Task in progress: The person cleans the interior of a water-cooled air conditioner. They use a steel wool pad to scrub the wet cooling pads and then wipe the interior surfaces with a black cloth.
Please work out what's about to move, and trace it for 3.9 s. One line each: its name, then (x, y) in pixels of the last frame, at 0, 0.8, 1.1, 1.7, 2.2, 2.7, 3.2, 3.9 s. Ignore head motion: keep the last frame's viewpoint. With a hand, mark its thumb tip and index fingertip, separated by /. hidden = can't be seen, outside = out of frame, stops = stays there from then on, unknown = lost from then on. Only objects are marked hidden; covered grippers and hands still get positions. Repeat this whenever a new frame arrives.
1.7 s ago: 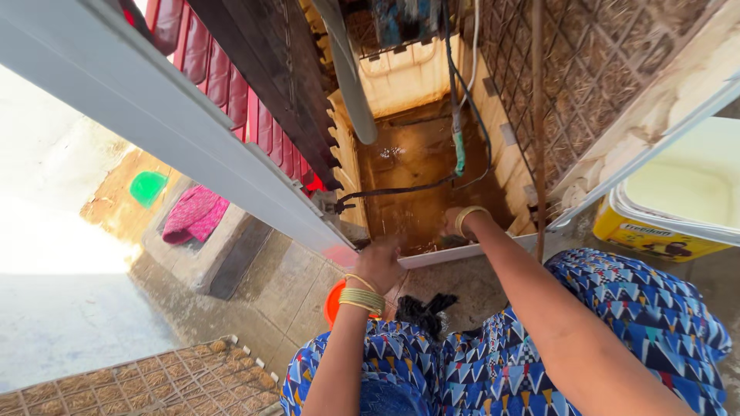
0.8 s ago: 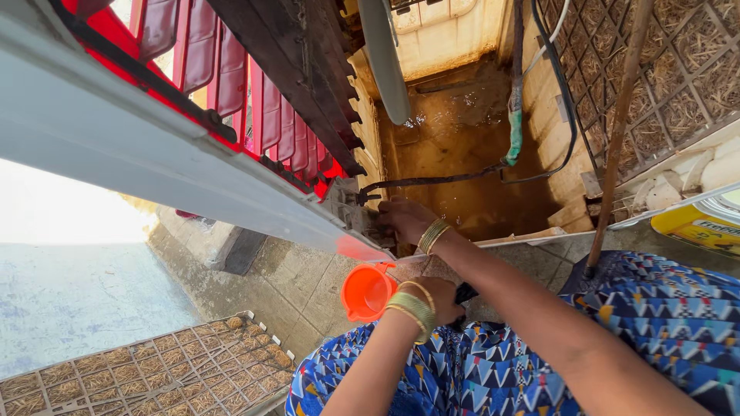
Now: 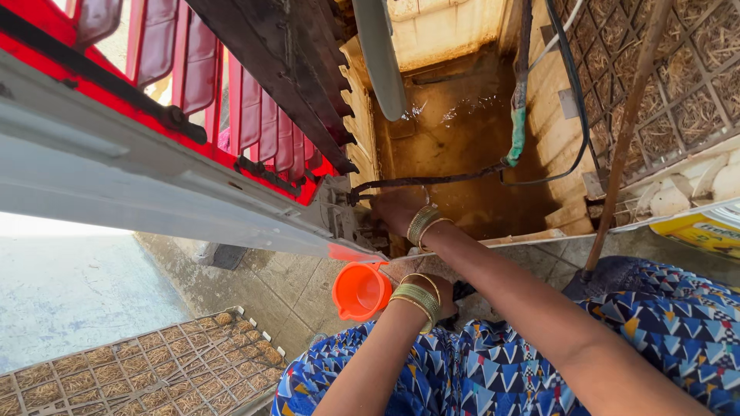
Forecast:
dark steel wool scrubber: hidden hidden (393, 194) (375, 205) (379, 224) (373, 206) (365, 217) (369, 236)
left hand: (452, 312)/(438, 304) (463, 309)/(454, 303) (454, 302)/(441, 298) (453, 299)/(450, 292) (456, 299)/(439, 293) (460, 297)/(445, 290) (454, 297)/(447, 291) (468, 315)/(450, 305)
right hand: (387, 224)/(374, 227) (382, 216)/(367, 212) (393, 206)/(393, 190) (368, 215)/(365, 202) (383, 227)/(378, 214) (373, 218)/(361, 200) (368, 228)/(355, 211) (375, 244)/(358, 235)

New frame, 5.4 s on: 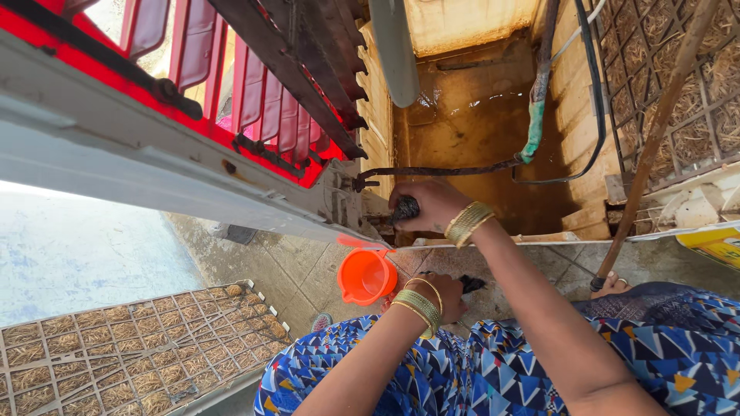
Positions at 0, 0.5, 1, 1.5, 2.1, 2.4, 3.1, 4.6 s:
dark steel wool scrubber: (405, 209) (384, 230) hidden hidden (547, 214) (572, 174) (557, 173) outside
left hand: (464, 309)/(450, 296) (462, 317)/(452, 300) (454, 253)/(447, 240) (406, 184)/(416, 181) (411, 176)/(415, 180) (412, 184)/(418, 186) (493, 224)/(505, 226) outside
right hand: (399, 225)/(397, 204) (370, 243)/(369, 231) (420, 209)/(413, 177) (478, 246)/(472, 234) (534, 230)/(543, 201) (558, 184)/(566, 160) (543, 182)/(568, 153) outside

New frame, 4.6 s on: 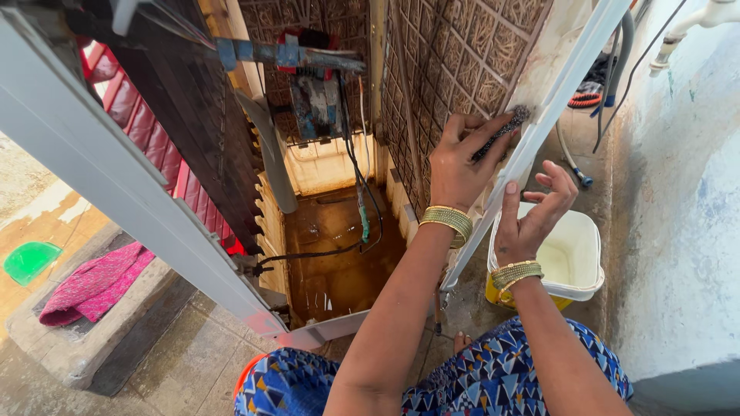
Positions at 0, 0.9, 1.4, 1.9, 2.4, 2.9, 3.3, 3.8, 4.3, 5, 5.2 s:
dark steel wool scrubber: (502, 131) (498, 134) (492, 141) (540, 68) (514, 113) (520, 116) (507, 125) (514, 125) (498, 121) (536, 56) (517, 73)
left hand: (513, 130)/(511, 106) (510, 124)/(501, 119) (502, 126)/(484, 131) (559, 58)/(539, 51) (529, 109)/(522, 89) (531, 119)/(528, 97) (515, 136)/(515, 114) (533, 119)/(522, 106) (517, 111)/(500, 107) (546, 59)/(532, 45) (541, 67)/(525, 56)
right hand: (512, 184)/(548, 163) (511, 183)/(543, 167) (511, 182)/(543, 166) (521, 182)/(538, 165) (515, 182)/(537, 166) (514, 182)/(534, 166) stops

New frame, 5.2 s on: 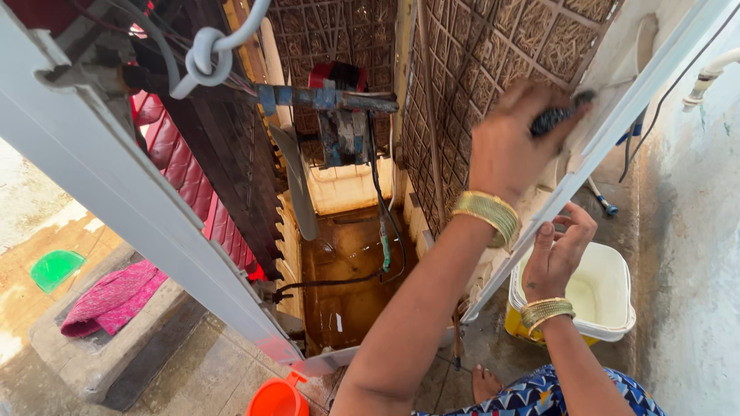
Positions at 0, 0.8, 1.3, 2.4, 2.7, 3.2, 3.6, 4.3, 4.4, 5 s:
dark steel wool scrubber: (557, 116) (515, 203) (508, 213) (482, 214) (506, 221) (513, 213) (509, 206) (509, 191) (521, 176) (505, 198)
left hand: (583, 111)/(566, 99) (529, 206)/(526, 191) (521, 214)/(520, 198) (496, 214)/(489, 202) (519, 225)/(516, 207) (518, 220)/(519, 204) (525, 205)/(483, 182) (530, 187)/(490, 183) (536, 179)/(496, 172) (522, 200)/(479, 182)

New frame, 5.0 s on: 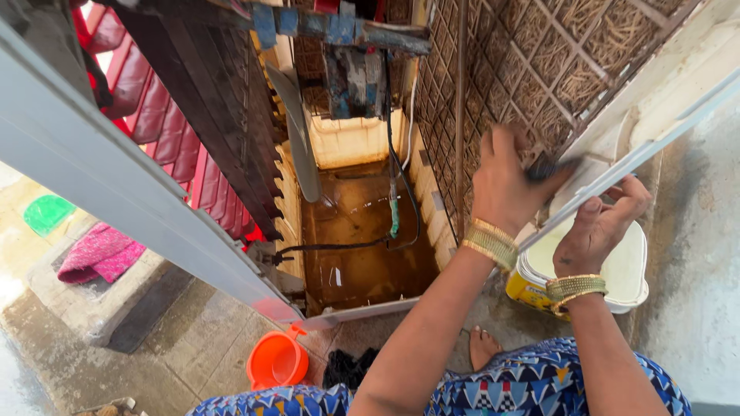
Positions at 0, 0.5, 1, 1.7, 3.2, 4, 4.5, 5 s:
dark steel wool scrubber: (547, 170) (540, 187) (544, 178) (564, 149) (566, 136) (576, 148) (562, 151) (595, 116)
left hand: (568, 173)/(517, 149) (564, 183)/(513, 158) (565, 180)/(519, 159) (596, 148)/(528, 126) (592, 128)/(575, 122) (599, 141)/(582, 132) (589, 147)/(570, 142) (634, 99)/(614, 91)

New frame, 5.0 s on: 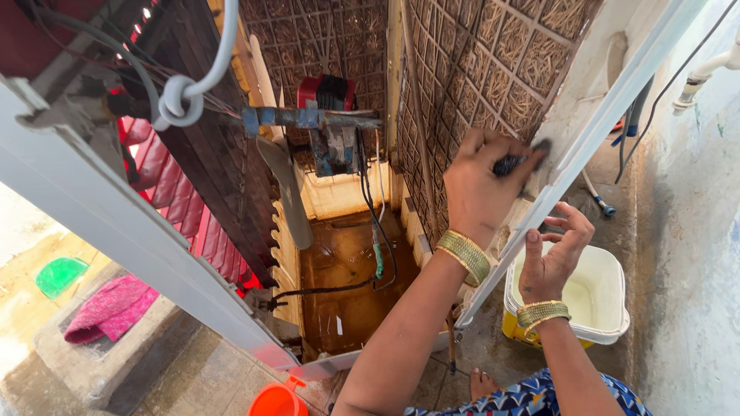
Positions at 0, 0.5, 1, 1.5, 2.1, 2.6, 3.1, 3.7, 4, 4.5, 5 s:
dark steel wool scrubber: (516, 162) (532, 140) (512, 193) (501, 204) (487, 242) (497, 224) (490, 225) (485, 250) (479, 252) (484, 234) (492, 229)
left hand: (540, 148)/(526, 142) (548, 144)/(531, 141) (527, 190)/(514, 184) (516, 199)/(500, 201) (497, 235)/(483, 237) (508, 221)/(493, 222) (504, 217)/(484, 217) (493, 241)/(474, 241) (495, 243)/(477, 246) (495, 231)/(478, 232) (502, 227)/(485, 226)

